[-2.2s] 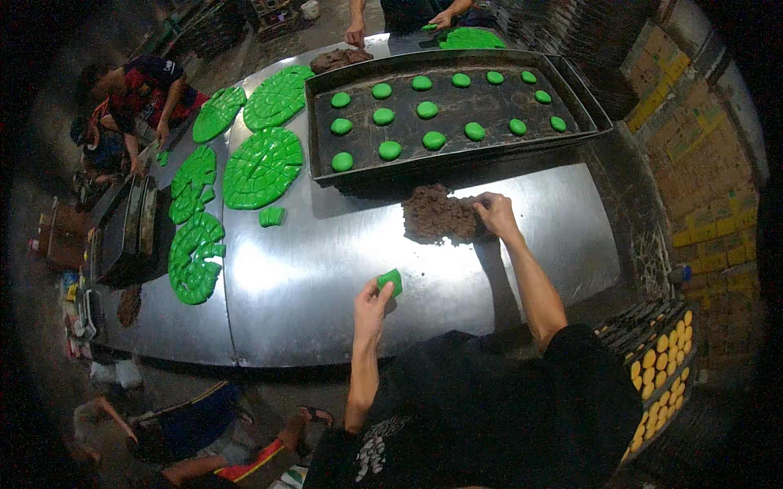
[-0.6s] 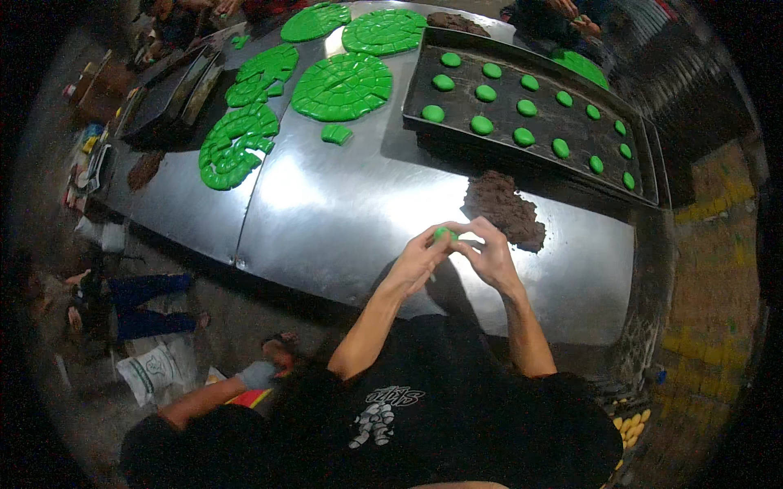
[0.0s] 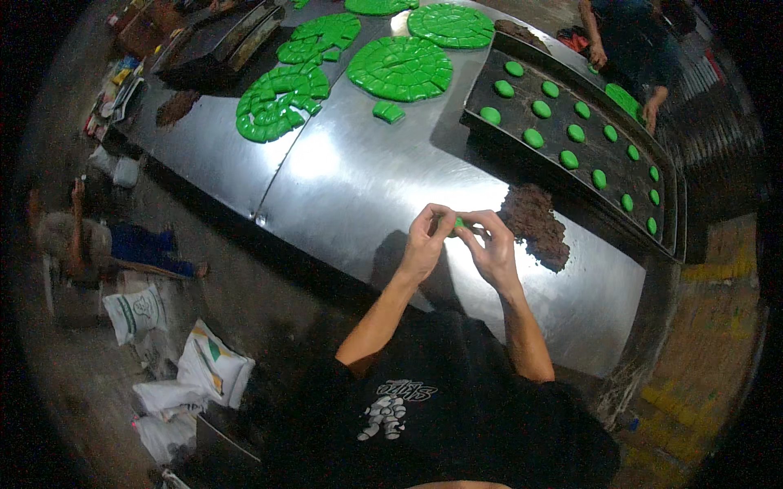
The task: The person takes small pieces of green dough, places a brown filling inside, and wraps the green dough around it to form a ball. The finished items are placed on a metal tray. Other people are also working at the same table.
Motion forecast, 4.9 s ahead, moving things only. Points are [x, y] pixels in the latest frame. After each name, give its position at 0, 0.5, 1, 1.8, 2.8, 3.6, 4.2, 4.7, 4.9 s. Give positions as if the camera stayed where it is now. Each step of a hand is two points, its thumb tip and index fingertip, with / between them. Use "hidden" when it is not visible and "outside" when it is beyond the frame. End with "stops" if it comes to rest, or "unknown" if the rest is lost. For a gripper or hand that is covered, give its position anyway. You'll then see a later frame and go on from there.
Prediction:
green dough piece: [456, 225] [452, 241] [454, 244] [609, 147] hidden hidden hidden hidden hidden
green dough piece: [394, 115] [394, 115] [394, 115] [410, 169] [440, 246] [467, 224] [470, 221] [527, 224] [537, 223]
green dough piece: [382, 110] [382, 110] [382, 110] [393, 166] [446, 213] stops
left hand: [449, 216]/[454, 211] [358, 219]/[362, 214] [380, 129]/[373, 124] [402, 170]/[396, 156] [440, 248]/[438, 243] [465, 219]/[463, 220] [469, 217]/[466, 217] [528, 217]/[529, 223] [534, 215]/[538, 220]
right hand: [459, 229]/[460, 218] [453, 203]/[464, 199] [453, 248]/[455, 238] [590, 157]/[594, 148] [501, 225]/[507, 215] [554, 217]/[556, 212] [555, 216]/[556, 212] [533, 237]/[538, 215] [546, 240]/[557, 218]

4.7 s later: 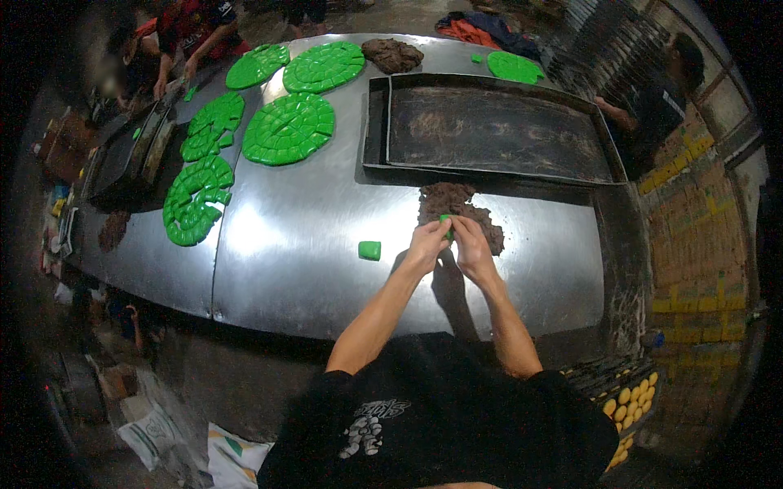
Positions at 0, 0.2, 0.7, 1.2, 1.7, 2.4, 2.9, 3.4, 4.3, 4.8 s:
green dough piece: [447, 226] [455, 221] [461, 243] [395, 254] [384, 273] [403, 233] [416, 207] [406, 152] stops
green dough piece: [369, 251] [369, 251] [369, 251] [369, 251] [369, 251] [369, 251] [382, 244] [372, 243] [386, 270] [438, 250]
left hand: [447, 219]/[452, 222] [451, 215]/[458, 216] [453, 240]/[459, 225] [390, 243]/[399, 241] [371, 262]/[373, 257] [329, 261]/[330, 257] [388, 250]/[379, 244] [374, 251]/[367, 240] [385, 270]/[387, 266] [430, 241]/[437, 244]
right hand: [458, 235]/[454, 214] [471, 233]/[473, 207] [465, 237]/[466, 228] [406, 255]/[405, 246] [389, 271]/[389, 263] [376, 252]/[385, 242] [417, 217]/[417, 202] [397, 206]/[397, 194] [489, 218]/[489, 210] [456, 242]/[453, 229]

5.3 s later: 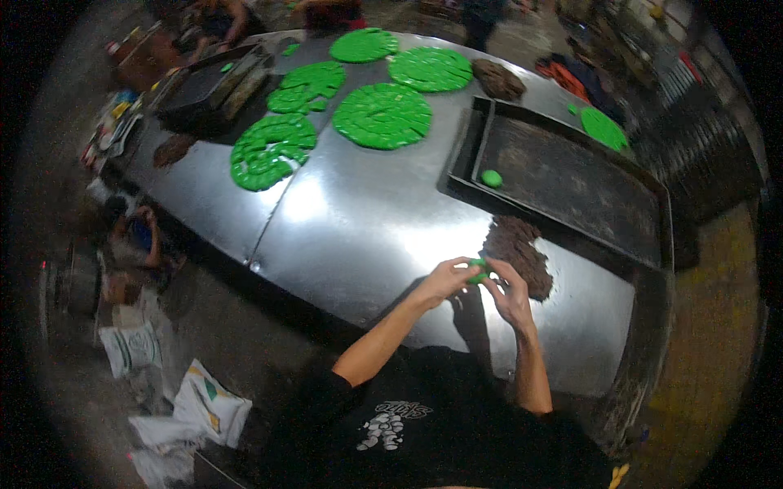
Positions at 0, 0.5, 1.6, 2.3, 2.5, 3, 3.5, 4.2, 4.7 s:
green dough piece: [477, 271] [447, 289] [445, 280] [434, 282] [474, 266] [526, 191] stops
scored green dough slab: [382, 116] [382, 116] [382, 116] [382, 116] [382, 116] [382, 116] [382, 116] [382, 116] [391, 132]
left hand: [477, 269]/[480, 267] [445, 286]/[455, 275] [377, 268]/[381, 261] [362, 254]/[368, 249] [376, 262]/[382, 258] [366, 269]/[370, 266] [313, 242]/[317, 239] [359, 146]/[345, 142] [366, 129]/[364, 140]
right hand: [484, 283]/[488, 260] [455, 294]/[453, 281] [432, 277]/[441, 271] [437, 286]/[436, 273] [476, 269]/[478, 256] [523, 194]/[526, 197] [449, 284]/[445, 279] [423, 150]/[438, 141] [413, 115]/[425, 117]

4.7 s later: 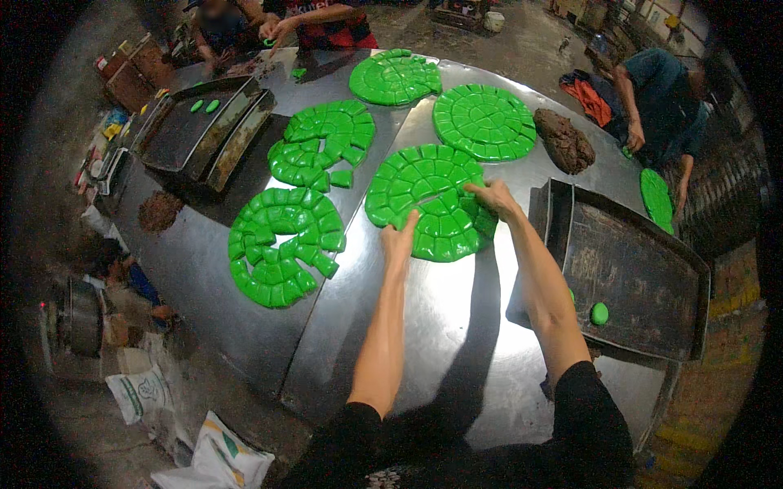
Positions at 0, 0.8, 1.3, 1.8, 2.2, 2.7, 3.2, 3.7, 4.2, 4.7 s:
scored green dough slab: [443, 220] [442, 228] [473, 429] [441, 387] [452, 392] stops
green dough piece: hidden hidden [439, 365] [439, 365] [443, 357] [454, 384] [526, 440] [520, 446] [517, 438] [524, 438]
left hand: [411, 215]/[404, 222] [429, 218]/[421, 203] [412, 440]/[418, 395] [388, 369]/[371, 356] [439, 340]/[422, 314] [444, 341]/[441, 321] [446, 392]/[444, 377] [506, 426]/[506, 414] [503, 418]/[504, 411] [510, 415]/[510, 409]
right hand: [467, 188]/[477, 187] [453, 218]/[449, 192] [528, 422]/[526, 375] [514, 400]/[517, 386] [499, 436]/[500, 422] [501, 437]/[500, 421] [510, 418]/[509, 402] [516, 430]/[517, 416] [579, 403]/[591, 395] [596, 413]/[593, 404]

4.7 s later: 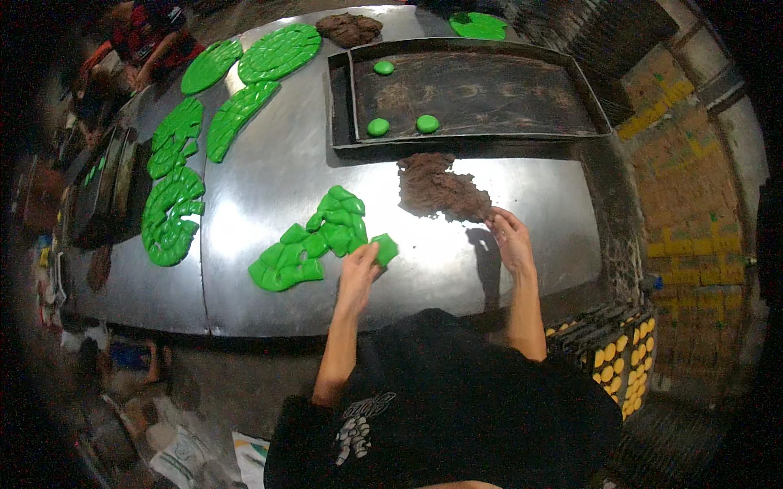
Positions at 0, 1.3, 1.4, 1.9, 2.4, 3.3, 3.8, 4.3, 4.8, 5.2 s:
green dough piece: [383, 249] [385, 241] [391, 238] [377, 258] [373, 251] [405, 260] [418, 264] [469, 119] stops
green dough piece: hidden hidden hidden hidden hidden hidden [314, 211] [330, 217] [413, 257] [394, 253]
left hand: [375, 243]/[384, 243] [386, 238]/[388, 229] [391, 239]/[392, 231] [364, 245]/[382, 236] [364, 244]/[371, 240] [325, 257]/[319, 250] [312, 209]/[301, 197] [331, 214]/[332, 206] [411, 254]/[410, 248] [396, 248]/[396, 247]
right hand: [495, 216]/[491, 211] [400, 249]/[392, 228] [400, 245]/[396, 230] [388, 257]/[385, 243] [384, 249]/[381, 242] [396, 229]/[405, 216] [423, 260]/[422, 246] [471, 125]/[472, 120] [423, 253]/[423, 245] [468, 213]/[465, 196]

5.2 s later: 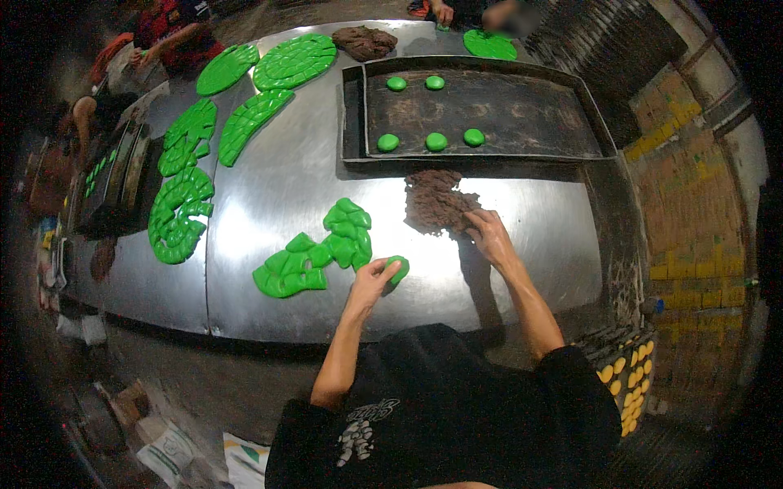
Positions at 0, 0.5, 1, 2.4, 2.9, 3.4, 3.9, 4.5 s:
green dough piece: [396, 268] [414, 249] [418, 245] [410, 262] [394, 260] [396, 258] [409, 279] [411, 286]
left hand: [398, 263]/[398, 262] [406, 243]/[415, 246] [414, 241]/[420, 242] [399, 266]/[402, 248] [381, 253]/[388, 252] [385, 254]/[387, 252] [319, 274]/[325, 268] [346, 260]/[334, 242]
right hand: [471, 231]/[468, 215] [481, 217]/[475, 210] [462, 230]/[460, 218] [416, 265]/[412, 253] [391, 265]/[390, 252] [395, 263]/[395, 251] [412, 255]/[419, 246] [419, 288]/[417, 274]

